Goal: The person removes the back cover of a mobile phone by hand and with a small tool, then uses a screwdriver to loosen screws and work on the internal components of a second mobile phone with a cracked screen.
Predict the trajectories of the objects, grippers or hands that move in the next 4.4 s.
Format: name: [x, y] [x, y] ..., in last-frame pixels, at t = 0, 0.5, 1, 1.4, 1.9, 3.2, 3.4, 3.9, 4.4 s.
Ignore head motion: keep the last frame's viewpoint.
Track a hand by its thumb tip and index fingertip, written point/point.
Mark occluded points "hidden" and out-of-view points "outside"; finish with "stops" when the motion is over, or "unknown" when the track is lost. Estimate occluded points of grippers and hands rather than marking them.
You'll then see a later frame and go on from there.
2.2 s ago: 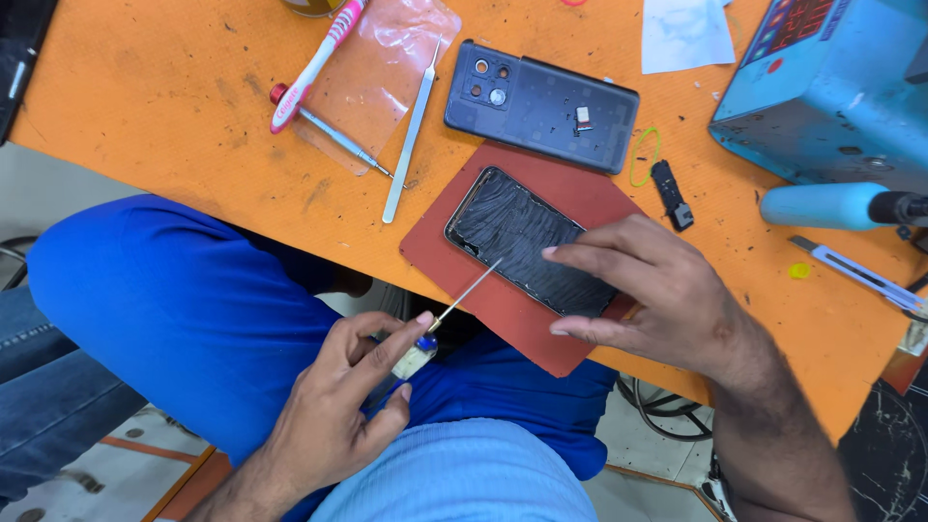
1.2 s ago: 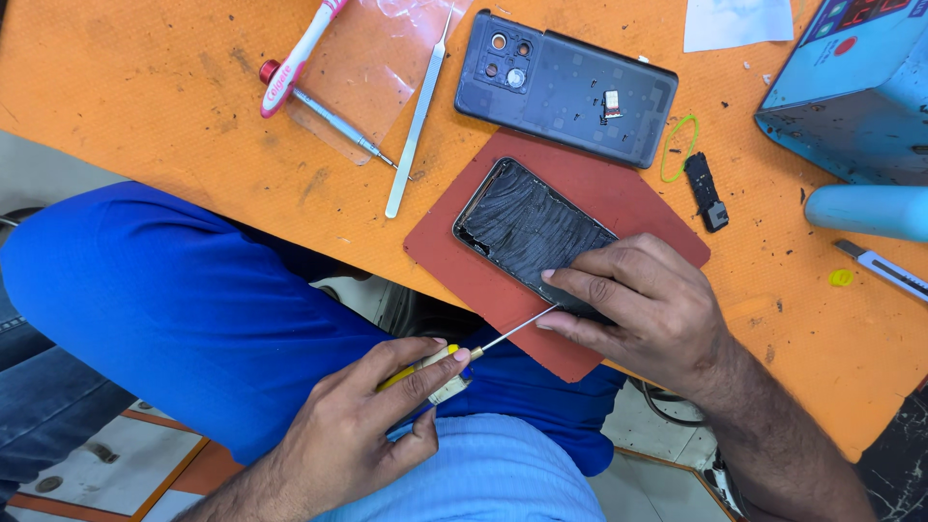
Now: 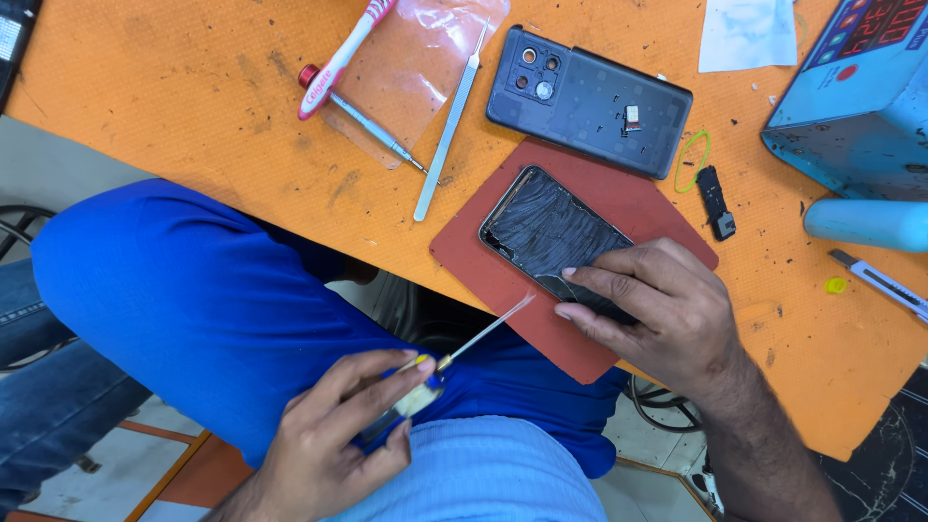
blue and yellow rotary screwdriver tool: [419, 394] [416, 423] [475, 458] [475, 423] [507, 404] [417, 424] [450, 423] [509, 427] [479, 382]
left hand: [404, 426]/[421, 368] [394, 465]/[422, 393] [446, 500]/[487, 440] [446, 457]/[488, 398] [479, 437]/[519, 381] [391, 451]/[432, 392] [428, 461]/[466, 400] [489, 459]/[536, 408] [451, 411]/[495, 353]
right hand: [564, 312]/[572, 273] [602, 322]/[623, 301] [596, 434]/[603, 417] [787, 336]/[802, 328] [596, 363]/[636, 327] [601, 351]/[644, 330] [600, 385]/[656, 344] [639, 408]/[643, 413] [744, 317]/[764, 310]

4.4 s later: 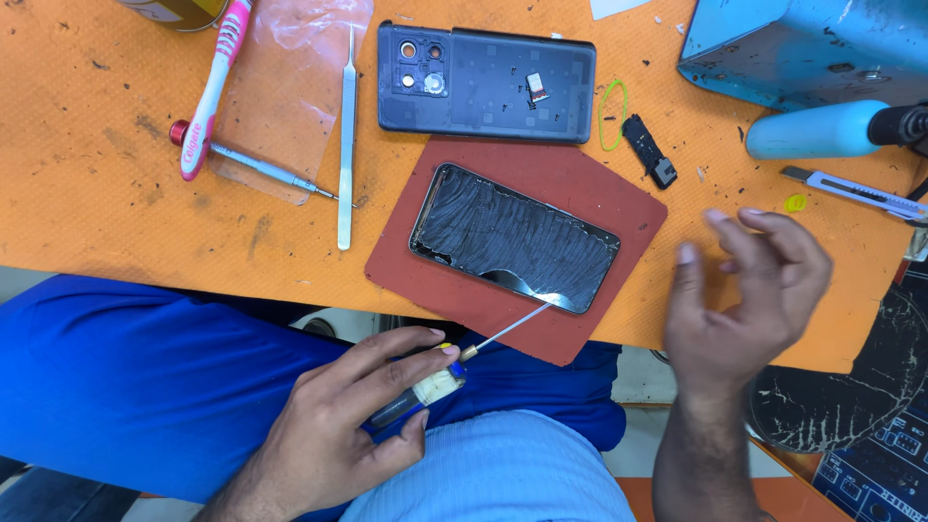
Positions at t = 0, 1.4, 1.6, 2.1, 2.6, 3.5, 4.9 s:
blue and yellow rotary screwdriver tool: [438, 383] [354, 425] [359, 436] [462, 419] [443, 397] [462, 369] [478, 417]
left hand: [418, 418]/[444, 352] [332, 465]/[354, 392] [333, 476]/[364, 403] [443, 461]/[472, 394] [426, 429]/[453, 370] [443, 406]/[471, 340] [458, 456]/[491, 391]
right hand: [689, 249]/[708, 238] [536, 305]/[570, 268] [537, 306]/[577, 266] [559, 380]/[577, 369] [825, 295]/[760, 314] [559, 317]/[585, 284] [592, 368]/[602, 365]

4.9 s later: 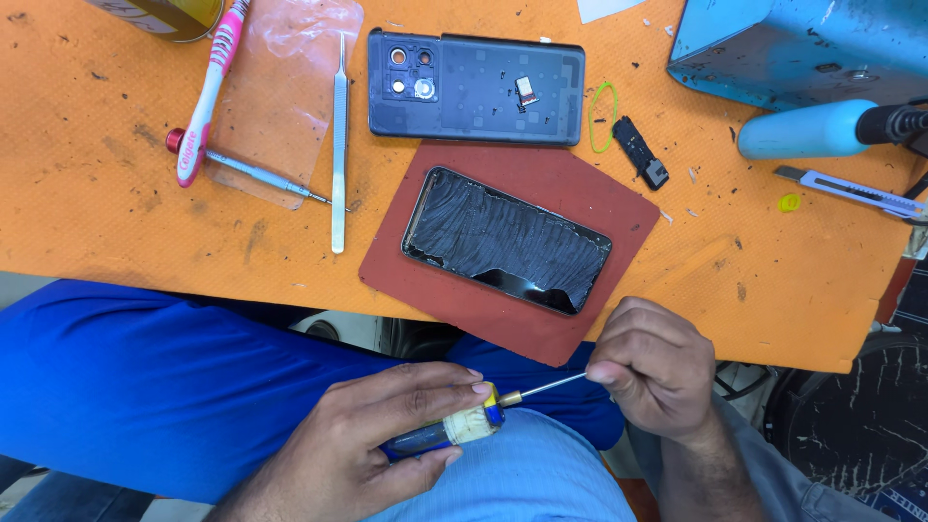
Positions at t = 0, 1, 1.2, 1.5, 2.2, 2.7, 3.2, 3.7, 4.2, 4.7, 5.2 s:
blue and yellow rotary screwdriver tool: [471, 421] [443, 370] [438, 370] [417, 374] [416, 419] [437, 395] [454, 374] [434, 370] [361, 413] [446, 414] [438, 425]
left hand: [451, 460]/[483, 394] [432, 405]/[446, 341] [427, 403]/[436, 341] [407, 404]/[410, 344] [400, 453]/[416, 391] [426, 430]/[444, 368] [430, 414]/[458, 355] [416, 407]/[439, 347] [349, 443]/[359, 386] [419, 457]/[456, 399] [422, 470]/[443, 399]
right hand: [585, 372]/[597, 369] [538, 317]/[570, 273] [541, 311]/[568, 276] [540, 309]/[566, 277] [564, 347]/[583, 308] [735, 282]/[702, 301] [536, 316]/[573, 269] [534, 310]/[571, 268] [536, 306]/[576, 266] [554, 362]/[566, 348] [544, 361]/[556, 360]

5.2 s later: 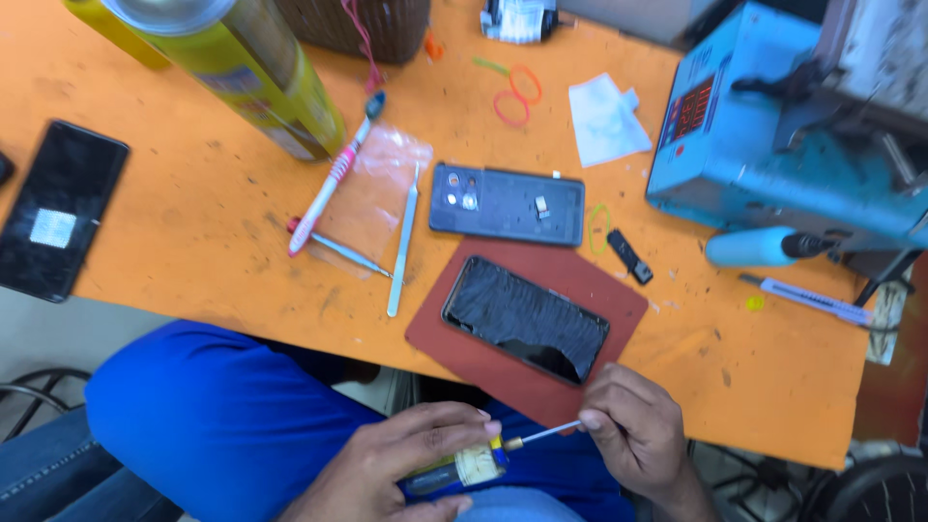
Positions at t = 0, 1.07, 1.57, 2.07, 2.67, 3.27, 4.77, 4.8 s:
blue and yellow rotary screwdriver tool: [478, 461] hidden hidden hidden [451, 406] [477, 398] [492, 403] [496, 403]

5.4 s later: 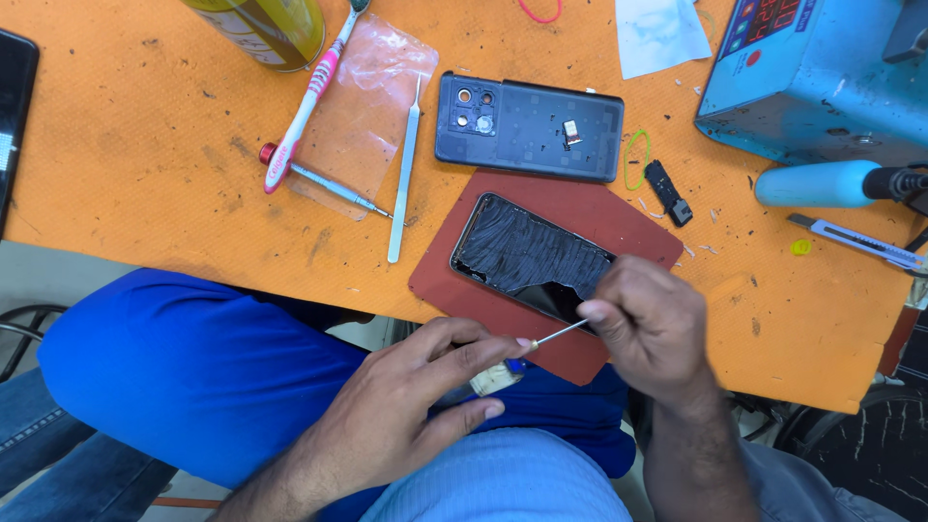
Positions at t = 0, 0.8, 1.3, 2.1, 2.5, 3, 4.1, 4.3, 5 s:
blue and yellow rotary screwdriver tool: [494, 373] [474, 354] [480, 351] [374, 355] [478, 332] [502, 350] [476, 335] [472, 331] [474, 357]
left hand: [496, 422]/[518, 345] [445, 395]/[503, 330] [447, 393]/[503, 325] [332, 407]/[401, 321] [445, 379]/[518, 299] [480, 395]/[536, 310] [445, 376]/[499, 311] [439, 373]/[494, 305] [443, 396]/[498, 327]
right hand: [582, 300]/[607, 317] [659, 265]/[679, 245] [567, 331]/[612, 273] [564, 332]/[606, 279] [619, 311]/[655, 273] [645, 298]/[651, 309] [563, 331]/[604, 276] [563, 332]/[603, 277] [626, 317]/[624, 314]

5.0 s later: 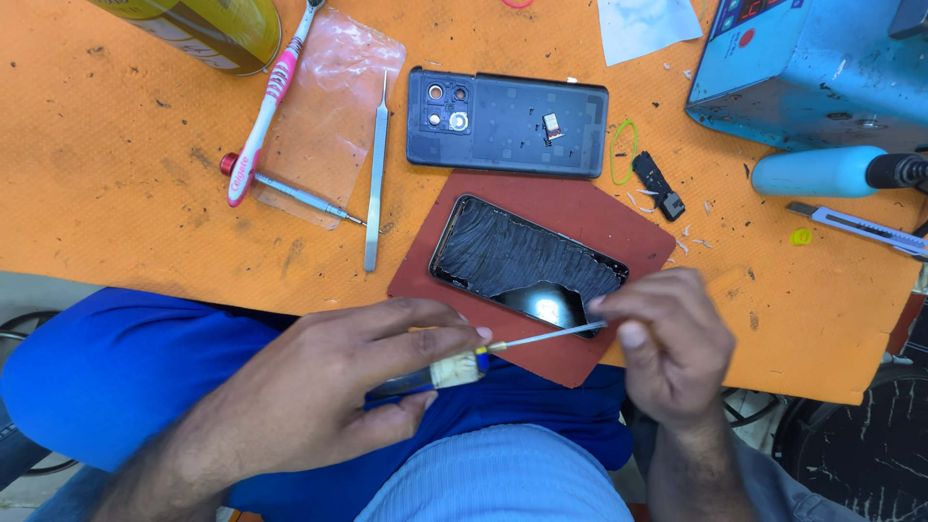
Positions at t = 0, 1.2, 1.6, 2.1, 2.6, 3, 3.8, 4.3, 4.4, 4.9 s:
blue and yellow rotary screwdriver tool: [455, 368] [452, 334] [455, 334] [401, 344] [436, 367] [470, 369] [460, 350] [464, 340] [464, 339] [406, 315]
left hand: [425, 410]/[478, 336] [416, 386]/[473, 318] [418, 383]/[474, 319] [361, 396]/[420, 326] [400, 416]/[462, 348] [453, 433]/[503, 361] [426, 396]/[490, 348] [432, 383]/[493, 329] [431, 384]/[489, 330] [371, 372]/[434, 307]
right hand: [614, 315]/[613, 311] [558, 317]/[591, 270] [556, 317]/[591, 267] [556, 318]/[593, 267] [601, 312]/[631, 278] [608, 325]/[622, 337] [553, 339]/[594, 282] [552, 337]/[598, 273] stops

